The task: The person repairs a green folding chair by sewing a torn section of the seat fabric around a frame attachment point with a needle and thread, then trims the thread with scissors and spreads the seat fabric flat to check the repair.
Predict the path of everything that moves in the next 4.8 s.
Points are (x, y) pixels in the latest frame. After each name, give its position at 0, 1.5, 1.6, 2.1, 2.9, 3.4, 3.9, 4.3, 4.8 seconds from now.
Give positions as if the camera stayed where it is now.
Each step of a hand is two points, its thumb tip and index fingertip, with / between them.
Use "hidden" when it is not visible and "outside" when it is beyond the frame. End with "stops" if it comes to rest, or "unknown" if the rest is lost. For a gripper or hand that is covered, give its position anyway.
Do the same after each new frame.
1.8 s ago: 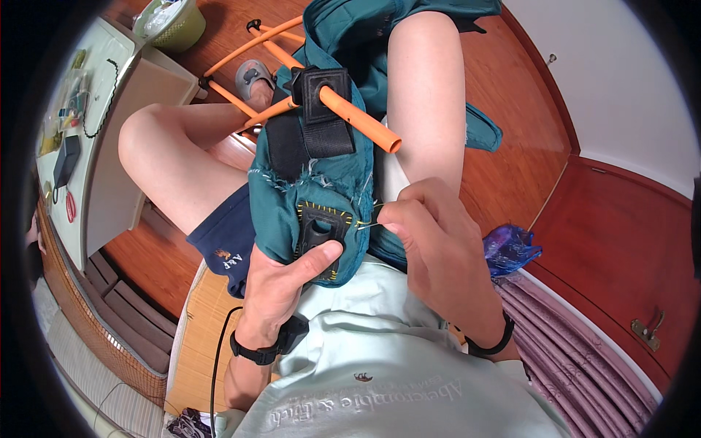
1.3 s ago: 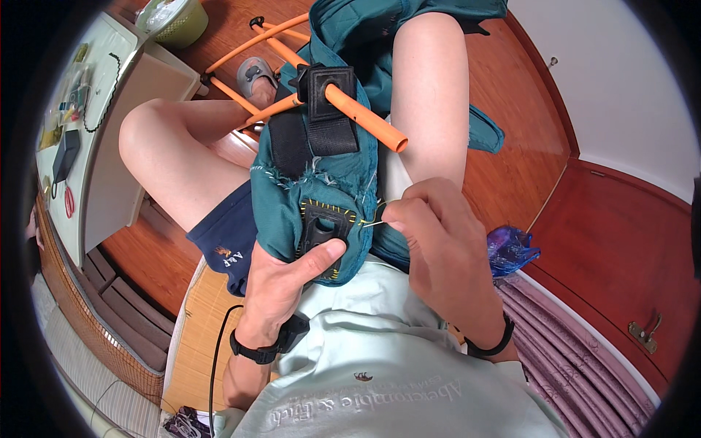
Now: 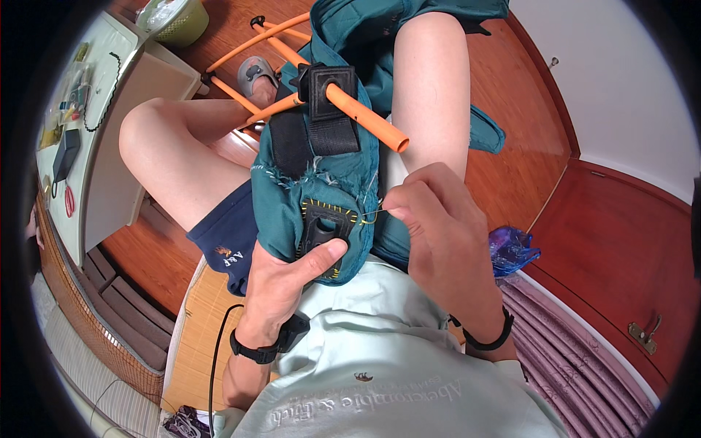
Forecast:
green folding chair with orange frame: (333, 120) (328, 120) (328, 120) (329, 120) (331, 122) (339, 114) (335, 117) (346, 114) (315, 112)
sewing needle with yellow thread: (376, 211) (359, 219) (360, 220) (364, 218) (559, 222) (348, 214) (471, 261) (402, 337) (430, 299)
left hand: (341, 241)/(332, 201) (346, 244)/(333, 205) (344, 245)/(330, 203) (330, 243)/(323, 205) (314, 258)/(307, 217) (336, 249)/(331, 206) (310, 306)/(300, 243) (405, 293)/(414, 253) (251, 239)/(251, 204)
right hand: (402, 200)/(399, 199) (378, 221)/(381, 215) (370, 223)/(376, 213) (383, 202)/(387, 202) (583, 217)/(578, 210) (359, 218)/(356, 221) (483, 263)/(473, 267) (393, 385)/(387, 372) (465, 284)/(446, 297)

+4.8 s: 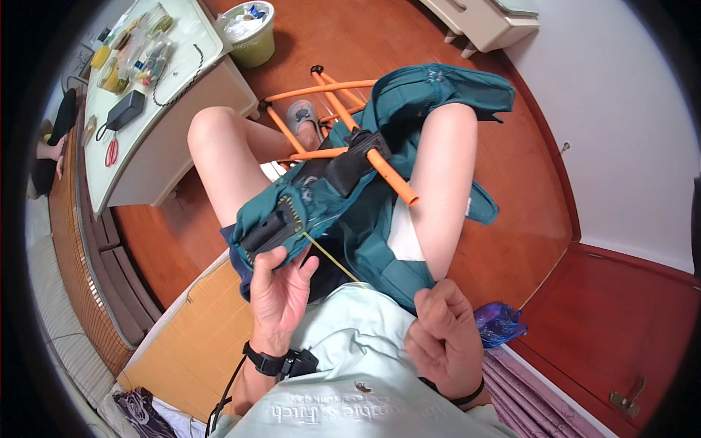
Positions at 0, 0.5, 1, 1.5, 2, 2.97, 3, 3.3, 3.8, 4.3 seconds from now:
green folding chair with orange frame: (364, 164) (367, 158) (359, 144) (365, 141) (367, 144) (357, 144) (356, 144) (355, 143) stops
sewing needle with yellow thread: (414, 310) (350, 237) (344, 232) (352, 255) (351, 259) (348, 223) (348, 222) (354, 217) (344, 241) (355, 235)
left hand: (280, 247)/(288, 221) (319, 252)/(329, 230) (345, 253)/(337, 226) (334, 237)/(326, 219) (336, 241)/(326, 222) (345, 249)/(332, 219) (345, 248)/(332, 218) (344, 246)/(330, 213) (341, 245)/(330, 218) (335, 241)/(321, 212)
right hand: (441, 302)/(426, 311) (367, 236)/(354, 237) (353, 235)/(347, 230) (383, 276)/(390, 253) (359, 261)/(363, 258) (365, 229)/(362, 214) (365, 227)/(362, 213) (368, 226)/(367, 212) (363, 264)/(350, 245) (370, 252)/(367, 233)

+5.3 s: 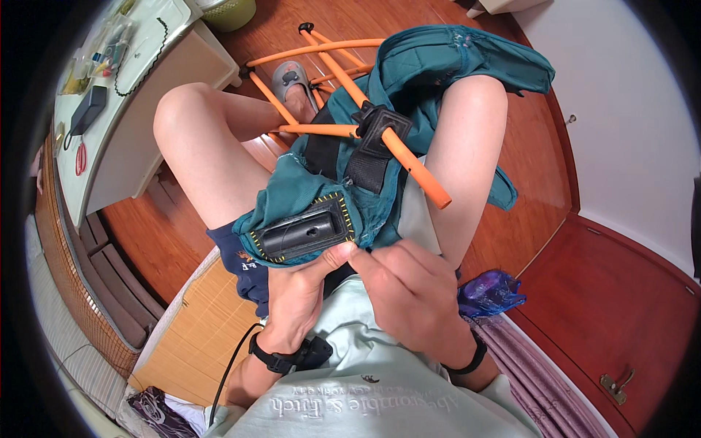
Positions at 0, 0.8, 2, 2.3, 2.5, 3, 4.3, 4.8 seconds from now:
sewing needle with yellow thread: (353, 249) (355, 247) (354, 243) (357, 240) (358, 243) (353, 231) (532, 229) (494, 234)
left hand: (350, 247)/(331, 213) (345, 243)/(338, 215) (348, 222)/(346, 215) (345, 222)/(342, 209) (344, 223)/(337, 198) (336, 234)/(325, 200) (339, 250)/(321, 209) (321, 269)/(320, 239)
right hand: (375, 273)/(363, 253) (368, 270)/(362, 250) (350, 256)/(365, 247) (353, 246)/(373, 244) (363, 254)/(388, 236) (356, 226)/(359, 219) (568, 204)/(561, 194) (543, 205)/(533, 202)

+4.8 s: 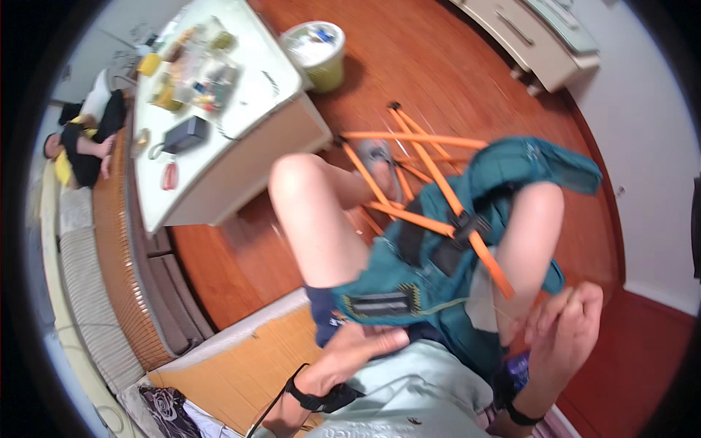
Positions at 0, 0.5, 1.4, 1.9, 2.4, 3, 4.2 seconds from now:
sewing needle with yellow thread: (539, 318) (535, 309) (532, 305) (537, 339) (543, 344) (543, 349) hidden
red-handled scissors: (171, 172) (171, 172) (146, 196) (347, 412) (407, 357) (416, 349) (166, 189)
left hand: (396, 335)/(395, 309) (206, 117)/(207, 115) (144, 195)/(144, 209) (352, 427)/(355, 414) (411, 379)/(425, 361) (428, 371)/(433, 355) (195, 186)/(193, 174)
right hand: (577, 294)/(571, 292) (582, 287)/(578, 283) (586, 276)/(580, 265) (598, 305)/(593, 288) (606, 323)/(599, 313) (610, 330)/(603, 319) (488, 316)/(498, 313)

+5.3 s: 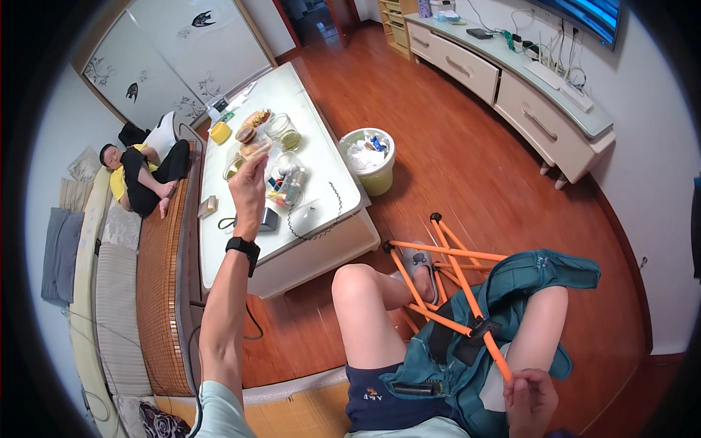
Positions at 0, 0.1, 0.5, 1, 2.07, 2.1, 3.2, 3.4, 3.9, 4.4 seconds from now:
green folding chair with orange frame: (480, 328) (480, 328) (480, 328) (480, 328) (480, 328) (480, 328) (493, 337) (491, 333) (488, 327) (486, 327)
small metal screw: hidden hidden hidden hidden hidden hidden (440, 368) (461, 369) (482, 356) hidden
left hand: (265, 160)/(265, 152) (267, 154)/(267, 146) (273, 187)/(276, 175) (272, 193)/(278, 184) (303, 206)/(304, 201) (306, 216)/(307, 212) (436, 369)/(437, 361) (457, 370)/(460, 362) (479, 361)/(480, 352) (484, 360)/(486, 353)
right hand: (521, 382)/(516, 374) (519, 381)/(515, 374) (513, 377)/(509, 371) (517, 372)/(516, 367) (491, 399)/(498, 390) (486, 401)/(492, 393) (532, 393)/(540, 381) (528, 390)/(535, 380) (519, 352)/(520, 348) (523, 353)/(521, 349)

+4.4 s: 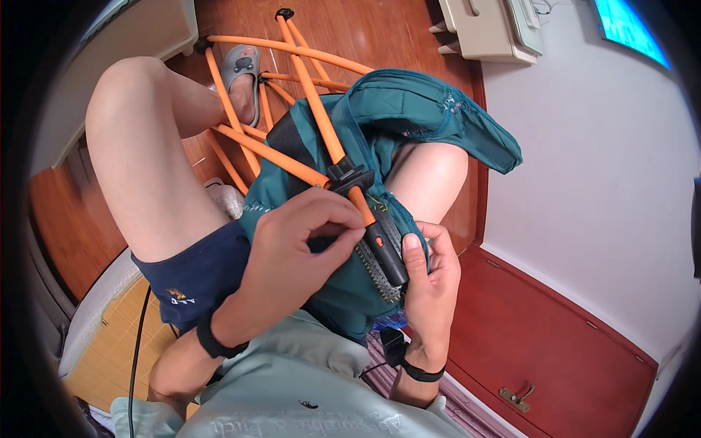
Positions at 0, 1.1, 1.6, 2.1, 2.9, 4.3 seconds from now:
green folding chair with orange frame: (350, 175) (349, 169) (357, 162) (378, 131) (385, 152) (374, 187)
left hand: (352, 234)/(357, 223) (250, 160)/(252, 151) (245, 149)/(246, 145) (358, 24)/(349, 26) (370, 55)/(369, 55) (346, 247)/(342, 235)
right hand: (411, 231)/(404, 223) (402, 237)/(401, 230) (388, 240)/(389, 229) (350, 294)/(363, 248) (370, 273)/(368, 255) (387, 269)/(402, 227)

